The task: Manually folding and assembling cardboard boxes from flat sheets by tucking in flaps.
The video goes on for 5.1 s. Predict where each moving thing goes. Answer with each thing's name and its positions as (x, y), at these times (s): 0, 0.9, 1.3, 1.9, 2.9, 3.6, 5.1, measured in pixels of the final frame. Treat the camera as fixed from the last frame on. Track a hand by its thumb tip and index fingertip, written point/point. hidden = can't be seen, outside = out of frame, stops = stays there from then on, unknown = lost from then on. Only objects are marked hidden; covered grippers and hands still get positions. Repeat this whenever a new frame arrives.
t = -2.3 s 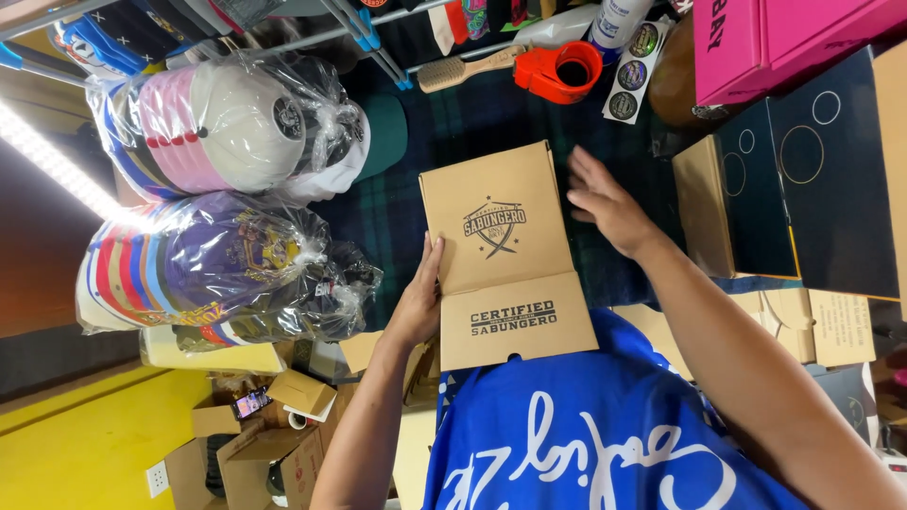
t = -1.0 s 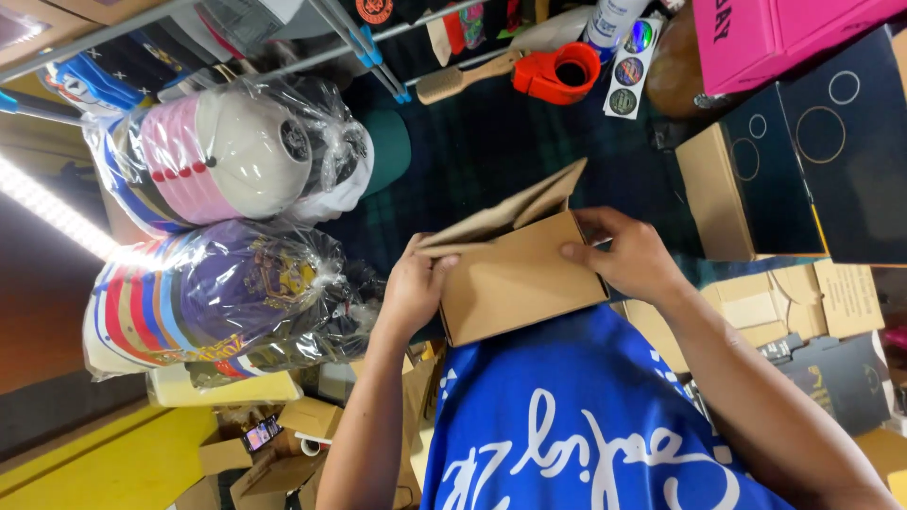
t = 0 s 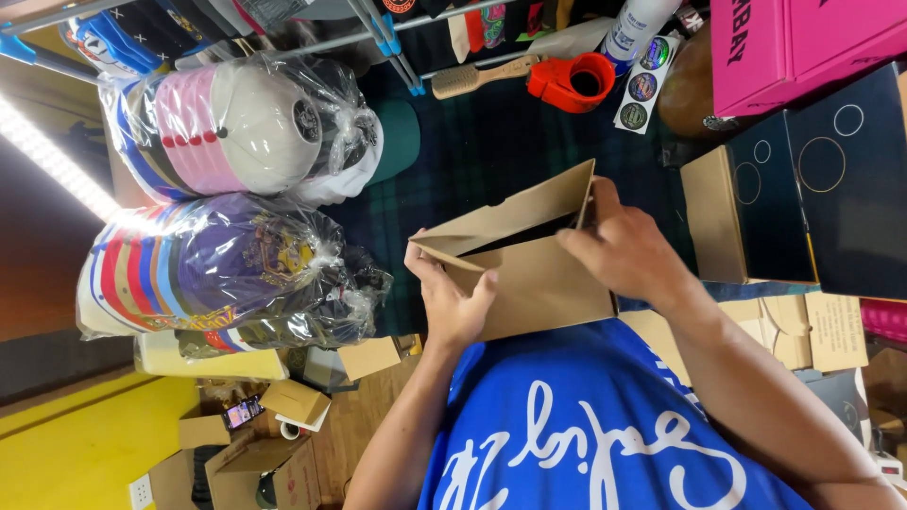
brown Certified Sabungero cardboard box: (522, 264) (529, 279) (531, 281) (531, 282) (523, 270) (519, 254) (532, 262)
left hand: (503, 270)/(422, 232) (457, 325)/(455, 246) (457, 329)/(455, 247) (458, 331)/(451, 245) (466, 329)/(440, 234) (484, 308)/(426, 226) (464, 259)/(471, 246)
right hand: (558, 240)/(583, 201) (617, 280)/(592, 219) (615, 286)/(597, 224) (623, 286)/(603, 220) (611, 231)/(591, 223) (602, 178)/(573, 196) (620, 212)/(597, 199)

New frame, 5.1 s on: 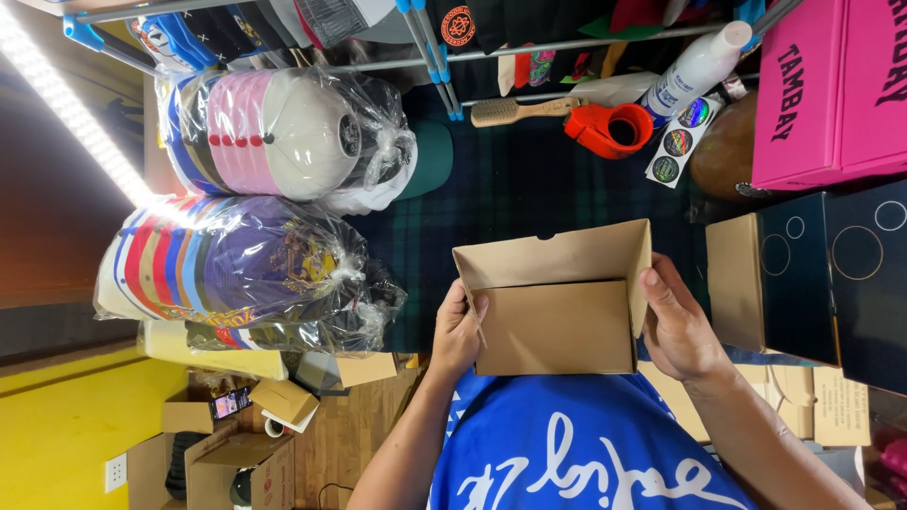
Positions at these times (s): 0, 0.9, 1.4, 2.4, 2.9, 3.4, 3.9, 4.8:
brown Certified Sabungero cardboard box: (553, 305) (506, 259) (510, 255) (505, 273) (506, 270) (506, 270) (510, 264) (511, 277)
left hand: (484, 291)/(492, 280) (434, 251)/(433, 239) (483, 318)/(494, 325) (574, 312)/(589, 304) (561, 310)/(594, 304) (570, 313)/(590, 308) (573, 315)/(592, 308) (570, 311)/(588, 300)
right hand: (649, 270)/(624, 252) (590, 214)/(570, 207) (590, 207)/(568, 203) (581, 262)/(573, 214) (587, 251)/(576, 214) (589, 244)/(575, 214) (589, 230)/(576, 212) (597, 284)/(579, 220)

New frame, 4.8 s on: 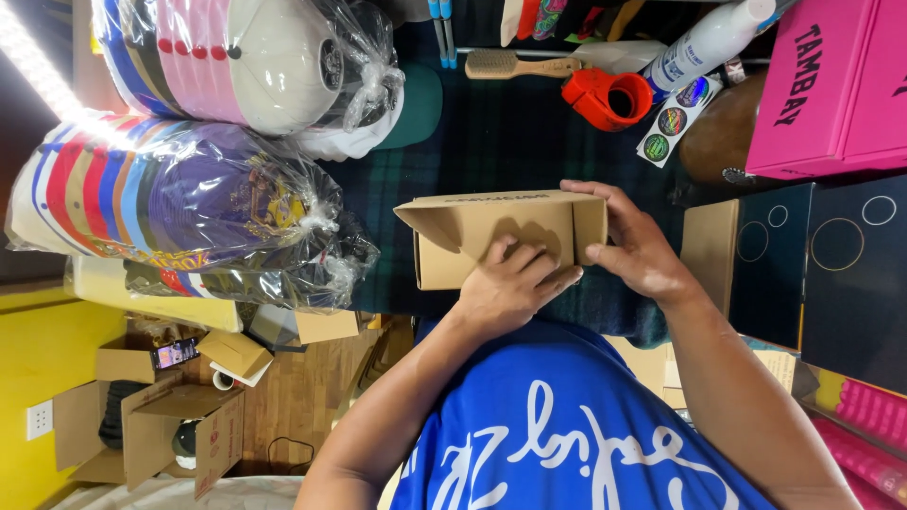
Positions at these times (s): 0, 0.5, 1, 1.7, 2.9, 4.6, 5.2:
brown Certified Sabungero cardboard box: (499, 238) (499, 238) (504, 240) (496, 239) (477, 215) outside outside
brown foldable box sheet with printed message: (758, 368) (758, 368) (758, 368) (758, 368) (758, 368) (758, 368) (697, 367)
left hand: (556, 277)/(575, 269) (470, 267)/(406, 264) (421, 261)/(415, 218) (455, 317)/(442, 244) (435, 262)/(424, 226) outside (539, 374)/(548, 341)
right hand: (588, 252)/(576, 184) (573, 266)/(576, 196) (576, 268)/(582, 197) (594, 250)/(569, 215) (524, 273)/(539, 255) unknown

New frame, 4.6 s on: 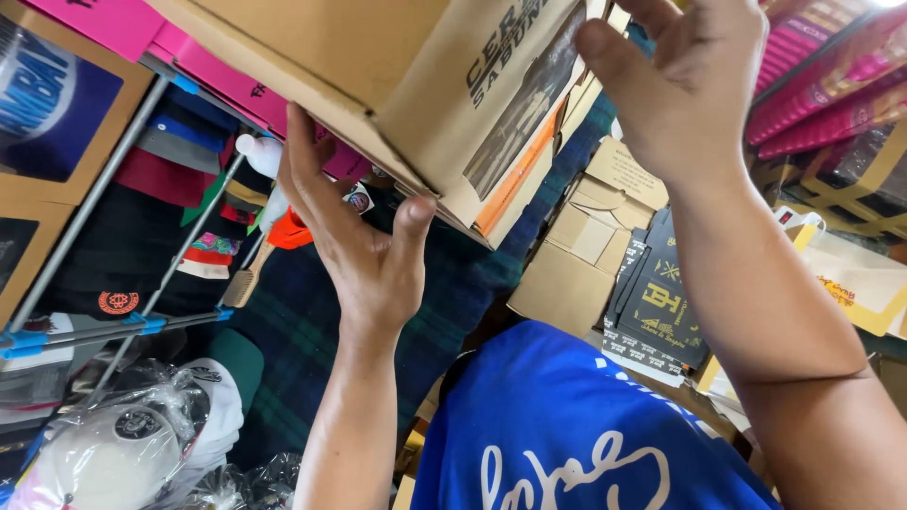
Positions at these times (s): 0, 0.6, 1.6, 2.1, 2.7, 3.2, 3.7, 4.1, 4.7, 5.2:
brown Certified Sabungero cardboard box: (425, 78) (350, 100) (350, 100) (350, 100) hidden hidden hidden hidden hidden hidden
brown foldable box sheet with printed message: (584, 241) (593, 225) (623, 213) (605, 264) (288, 367) (288, 384) (295, 383) (232, 380) (285, 358) (232, 364)
left hand: (418, 210)/(290, 119) (465, 393)/(450, 365) (504, 352)/(497, 323) (498, 359)/(501, 326) outside/(184, 495) (315, 465)/(290, 444) (332, 473)/(305, 460) outside (170, 313)/(145, 299) (177, 428)/(120, 390)

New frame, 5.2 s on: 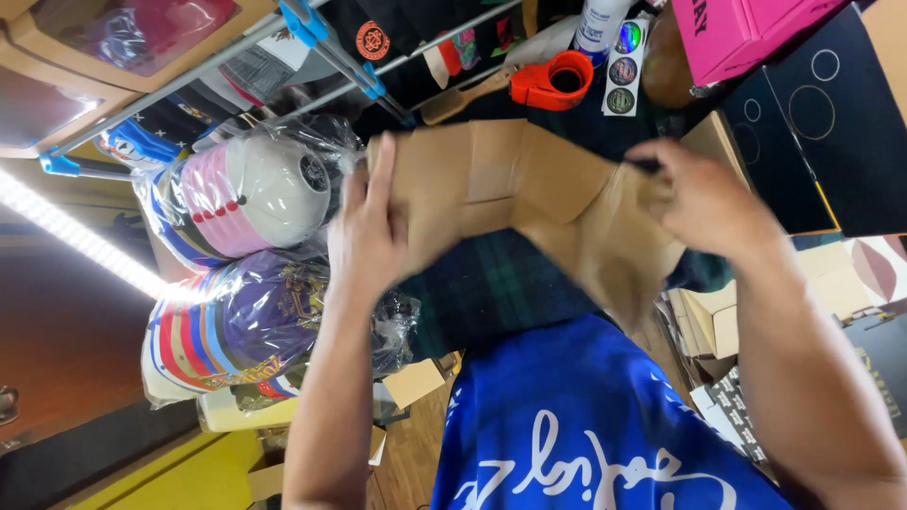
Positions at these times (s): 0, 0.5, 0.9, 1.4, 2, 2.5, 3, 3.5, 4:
brown foldable box sheet with printed message: (510, 191) (509, 197) (495, 201) (509, 197) (518, 225) (521, 233) (522, 234) (525, 239) (516, 234)
left hand: (397, 210)/(384, 140) (516, 337)/(488, 308) (531, 302)/(504, 269) (515, 290)/(481, 234) (474, 315)/(478, 285) (532, 332)/(525, 339) (547, 376)/(531, 319) (516, 354)/(519, 337) (529, 333)/(520, 333)
right hand: (651, 206)/(626, 155) (388, 62)/(407, 75) (484, 147)/(473, 138) (546, 275)/(574, 223) (645, 247)/(634, 225) (593, 274)/(637, 235) (619, 269)/(645, 232) (689, 250)/(674, 203) (557, 276)/(617, 234)

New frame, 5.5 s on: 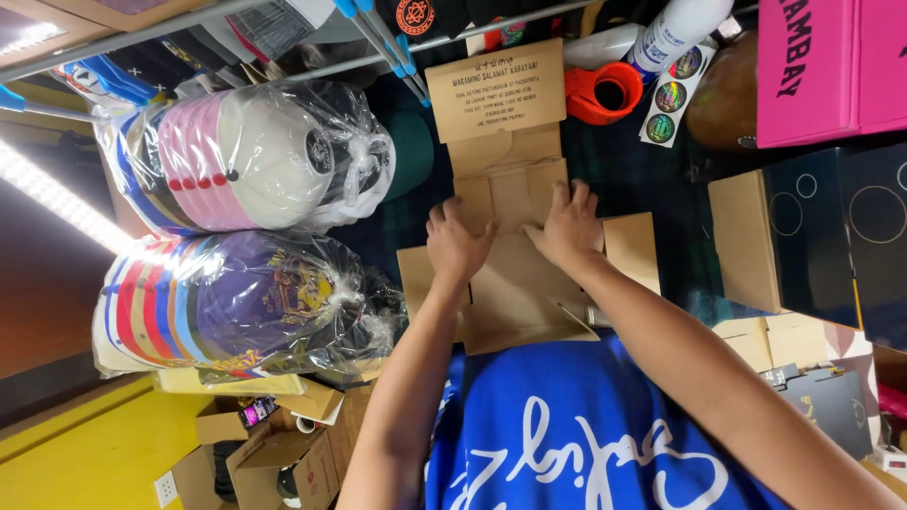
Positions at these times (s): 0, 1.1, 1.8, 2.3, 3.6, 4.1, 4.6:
brown foldable box sheet with printed message: (513, 234) (515, 251) (515, 252) (519, 256) (524, 268) (525, 265) (525, 255)
left hand: (495, 224)/(459, 205) (451, 266)/(446, 238) (597, 295)/(568, 297) (608, 303)/(585, 236) (621, 331)/(593, 235) (604, 310)/(578, 240) (544, 273)/(541, 255)
right hand: (526, 232)/(559, 191) (569, 263)/(573, 228) (571, 263)/(573, 238) (583, 266)/(580, 241) (635, 329)/(657, 294) (599, 359)/(603, 320) (578, 285)/(609, 245)

